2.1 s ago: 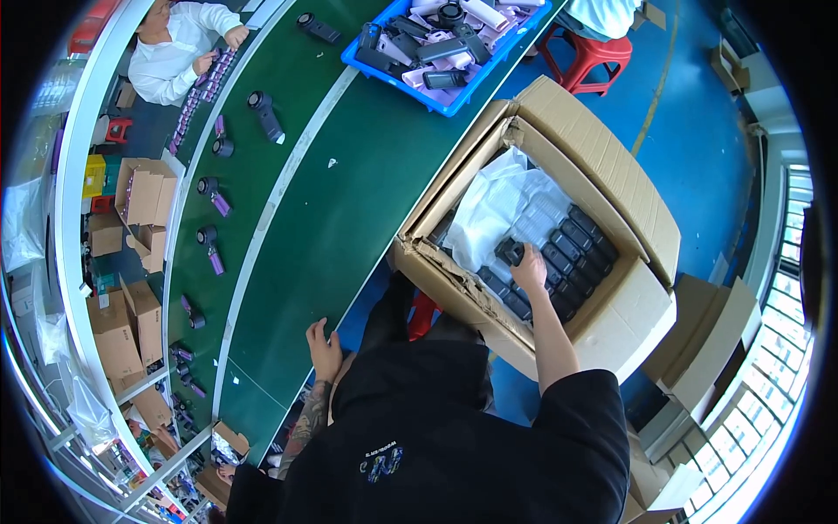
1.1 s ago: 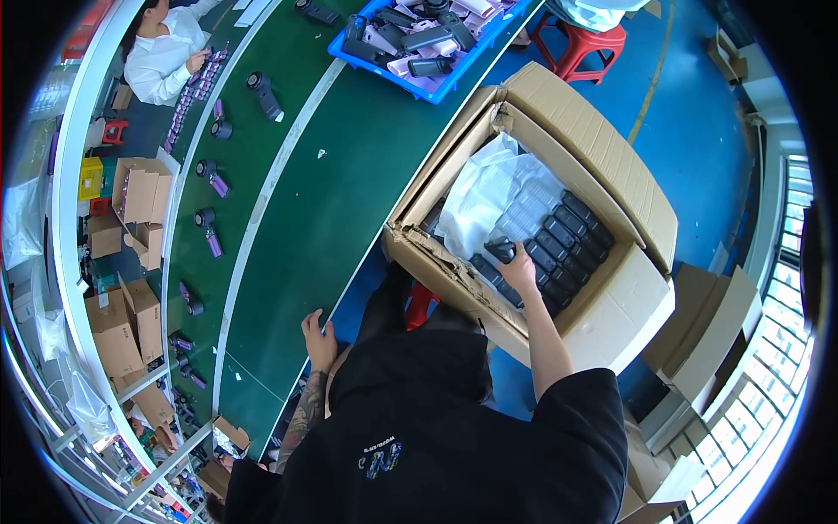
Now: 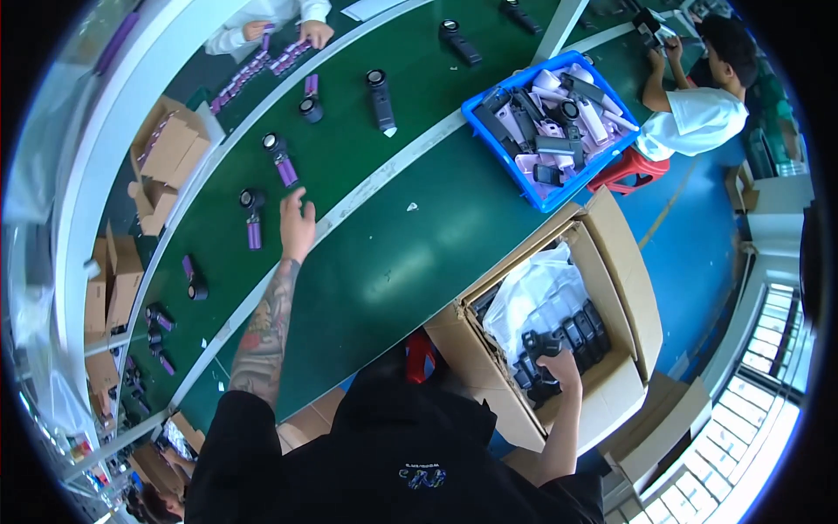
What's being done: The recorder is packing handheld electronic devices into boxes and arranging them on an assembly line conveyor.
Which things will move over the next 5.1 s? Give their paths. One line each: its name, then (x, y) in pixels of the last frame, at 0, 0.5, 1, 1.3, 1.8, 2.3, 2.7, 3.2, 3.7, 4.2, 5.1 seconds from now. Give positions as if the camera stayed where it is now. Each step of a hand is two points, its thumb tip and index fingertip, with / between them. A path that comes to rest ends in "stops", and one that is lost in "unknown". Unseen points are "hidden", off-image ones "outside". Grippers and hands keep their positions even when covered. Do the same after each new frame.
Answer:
handheld fan with purple batteries: (310, 101) (321, 92) (298, 220) (294, 282) (308, 298) (292, 289) (303, 256) (327, 246) (351, 218) (388, 106) (388, 106)
handheld fan with purple batteries: (279, 157) (279, 157) (279, 157) (279, 157) (279, 157) (279, 157) (279, 157) (279, 157) (279, 157) (339, 109) (339, 211)
bunch of black plastic covers: (541, 346) (427, 240) (413, 231) stops
black plastic cover: hidden hidden (468, 230) (461, 235) (369, 302) (355, 296) (333, 262) (340, 265) (361, 234) (392, 115) (392, 115)
black plastic cover: hidden hidden hidden hidden (454, 240) (454, 240) (454, 240) (454, 240) (454, 240) (454, 240) (392, 223)
left hand: (309, 207)/(302, 190) (336, 109)/(320, 101) (313, 197)/(319, 192) (305, 253)/(320, 245) (326, 276)/(340, 274) (303, 281)/(315, 274) (313, 257)/(329, 240) (363, 254)/(366, 232) (382, 232)/(378, 214) (362, 126)/(339, 121) (341, 218)/(354, 207)
right hand: (541, 359)/(545, 354) (435, 264)/(448, 251) (472, 237)/(478, 212) (468, 210)/(463, 201) (388, 280)/(381, 260) (381, 296)/(373, 288) (360, 274)/(359, 252) (366, 268)/(372, 235) (379, 248)/(393, 228) (435, 171)/(441, 164) (393, 240)/(395, 220)

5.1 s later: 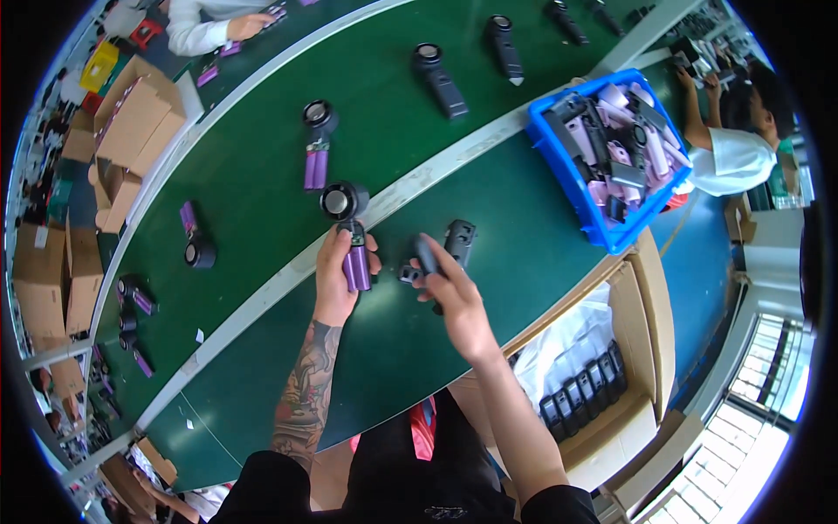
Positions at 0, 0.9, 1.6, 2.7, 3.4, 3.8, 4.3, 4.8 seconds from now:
handheld fan with purple batteries: (350, 236) (347, 245) (341, 264) (517, 46) stops
handheld fan with purple batteries: (317, 144) (317, 144) (317, 144) (336, 241) (457, 293) (492, 304) (453, 279) (411, 57)
handheld fan with purple batteries: (195, 236) (195, 236) (195, 236) (195, 236) (195, 236) (195, 236) (195, 236) (260, 175)
black plastic cover: (427, 258) (337, 274) (346, 285) (523, 60) stops
black plastic cover: (458, 287) (458, 287) (458, 287) (502, 296) (526, 355) (530, 356) (469, 310) (419, 79)
left hand: (343, 238)/(361, 223) (352, 265)/(349, 232) (379, 283)/(370, 253) (355, 235)/(366, 228) (439, 303)/(456, 287) (474, 314)/(470, 281) (446, 288)/(439, 261) (287, 184)/(246, 169)
right hand: (424, 280)/(425, 249) (364, 290)/(357, 259) (381, 300)/(386, 262) (474, 319)/(490, 288) (474, 351)/(491, 319) (472, 343)/(494, 308) (432, 314)/(443, 295) (417, 182)/(426, 182)

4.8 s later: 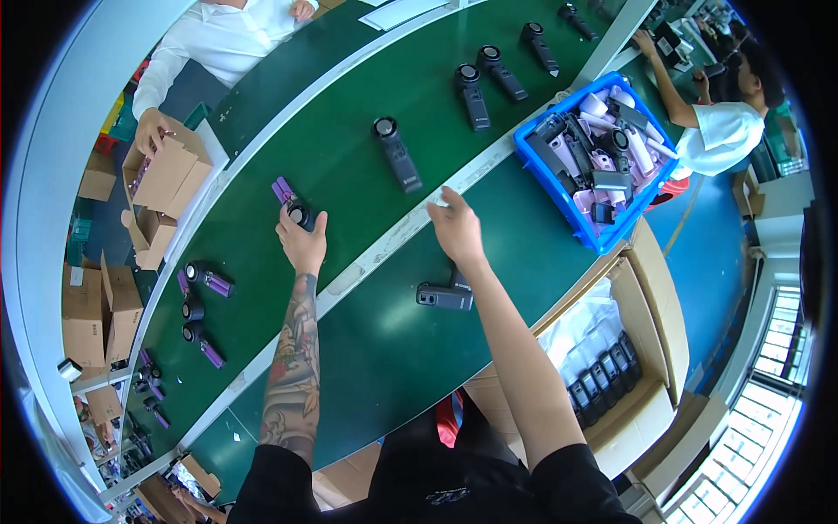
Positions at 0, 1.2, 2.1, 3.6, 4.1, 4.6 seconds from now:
handheld fan with purple batteries: (292, 206) (412, 281) (394, 261) (391, 124) stops
handheld fan with purple batteries: (208, 278) (208, 278) (208, 278) (409, 354) (458, 367) (421, 352)
black plastic cover: (461, 278) (431, 302) (406, 280) (394, 144) stops
black plastic cover: (444, 297) (444, 297) (444, 297) (431, 312) (453, 338) (438, 333)
left hand: (321, 216)/(284, 205) (398, 287)/(414, 265) (358, 276)/(358, 265) (409, 298)/(423, 277) (454, 329)/(444, 291) (443, 325)/(428, 287)
right hand: (433, 209)/(441, 206) (441, 333)/(440, 303) (399, 290)/(396, 293) (434, 325)/(438, 301) (458, 311)/(446, 296) (441, 338)/(440, 306)

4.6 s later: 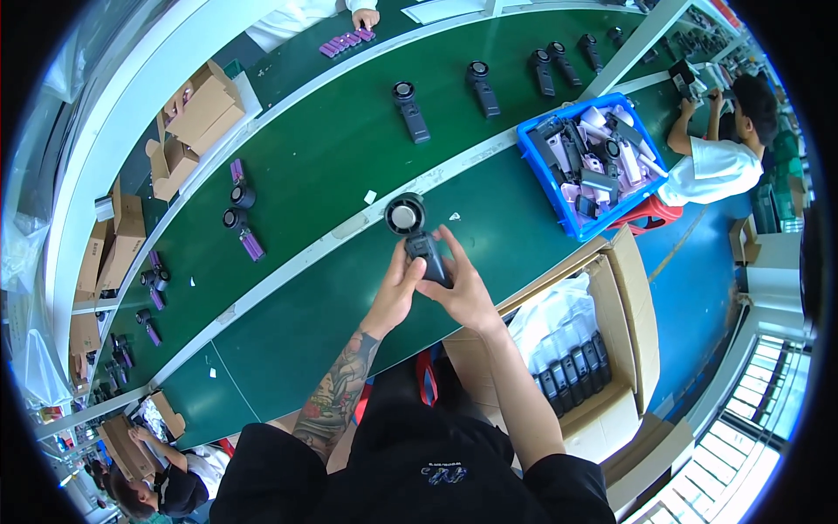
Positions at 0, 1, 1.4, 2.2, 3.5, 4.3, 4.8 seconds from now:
handheld fan with purple batteries: (416, 238) (394, 147) (563, 227) stops
black plastic cover: (427, 259) (370, 162) (459, 191) (459, 191) (459, 191) hidden hidden
bunch of black plastic covers: hidden hidden (559, 372) (568, 359) (559, 357) (544, 370) (536, 379)
left hand: (431, 264)/(423, 232) (321, 177)/(323, 184) (301, 199)/(303, 193) (343, 287)/(335, 271) (356, 290)/(350, 272) (529, 381)/(510, 391) (534, 373)/(515, 387)
right hand: (427, 274)/(431, 248) (546, 326)/(546, 317) (586, 363)/(591, 352) (585, 357)/(592, 344) (566, 369)/(577, 350) (560, 375)/(568, 359) (549, 386)/(557, 371)

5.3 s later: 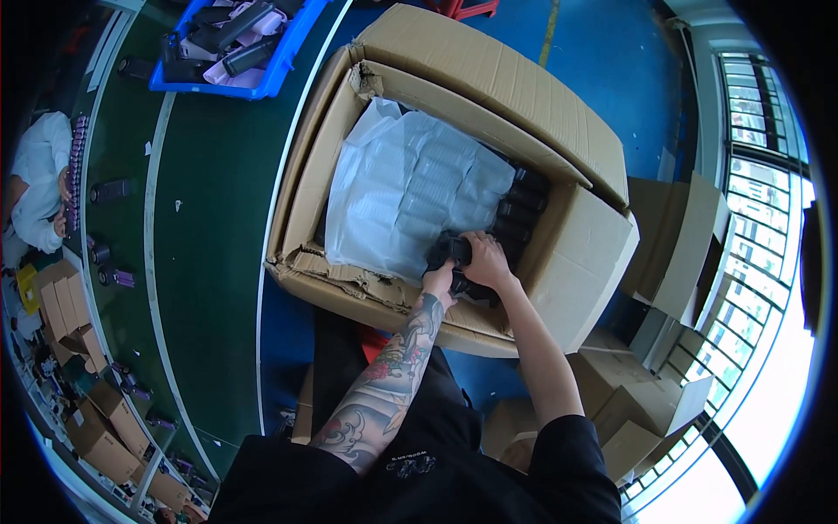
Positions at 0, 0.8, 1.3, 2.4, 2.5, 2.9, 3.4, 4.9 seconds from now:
handheld fan with purple batteries: (97, 250) (97, 250) (97, 250) (97, 250) (97, 250) (97, 250) (90, 194) (46, 341)
bunch of black plastic covers: (452, 254) (445, 261) (450, 254) (340, 221) (271, 218) (220, 222) (235, 235) (235, 235)
black plastic cover: hidden hidden hidden hidden hidden hidden (176, 170) (98, 290)
left hand: (450, 254)/(450, 267) (449, 261)/(453, 265) (458, 261)/(454, 257) (317, 246)/(313, 217) (246, 239)/(251, 218) (192, 247)/(190, 250) (121, 181)/(105, 186) (103, 277)/(97, 252)
right hand: (466, 260)/(465, 236) (457, 278)/(464, 253) (457, 270)/(467, 243) (338, 252)/(351, 215) (265, 242)/(279, 204) (203, 226)/(219, 192) (214, 151)/(232, 155) (142, 284)/(136, 250)

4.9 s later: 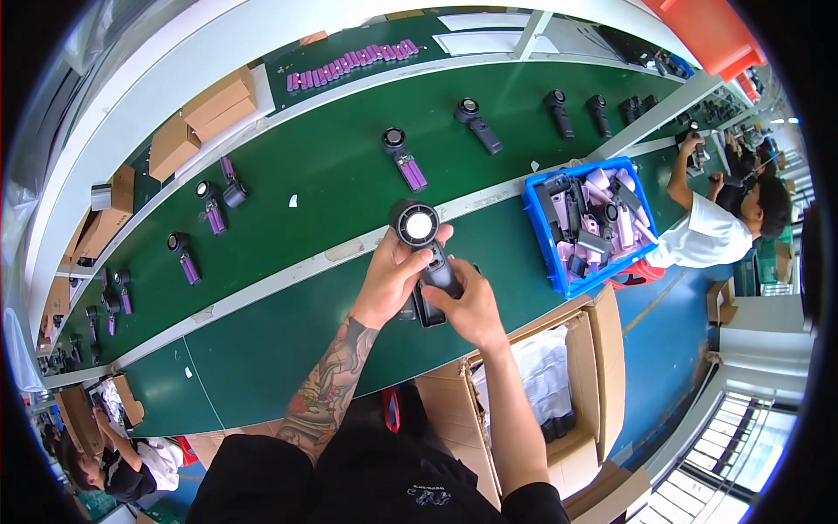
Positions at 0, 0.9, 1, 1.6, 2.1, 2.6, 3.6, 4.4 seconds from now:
handheld fan with purple batteries: (426, 249) (356, 154) (393, 150) stops
handheld fan with purple batteries: (403, 157) (403, 157) (403, 157) (447, 171) (447, 210) (444, 226) (483, 144) (483, 144)
handheld fan with purple batteries: (232, 183) (232, 183) (232, 183) (232, 183) (232, 183) (232, 183) (284, 160) (326, 259)
black plastic cover: (440, 271) hidden hidden (394, 166) stops
black plastic cover: hidden (474, 289) (490, 289) (491, 262) (448, 235) (449, 248) (484, 157) (484, 157)
left hand: (434, 260)/(432, 225) (354, 180)/(334, 167) (366, 177)/(347, 160) (452, 187)/(451, 180) (442, 218)/(453, 207) (458, 248)/(454, 223) (295, 182)/(288, 156) (289, 230)/(319, 225)
right hand: (432, 296)/(441, 265) (488, 298)/(496, 282) (493, 301)/(501, 286) (495, 271)/(499, 252) (443, 258)/(457, 228) (440, 271)/(451, 249) (456, 273)/(461, 256) (446, 291)/(450, 286)

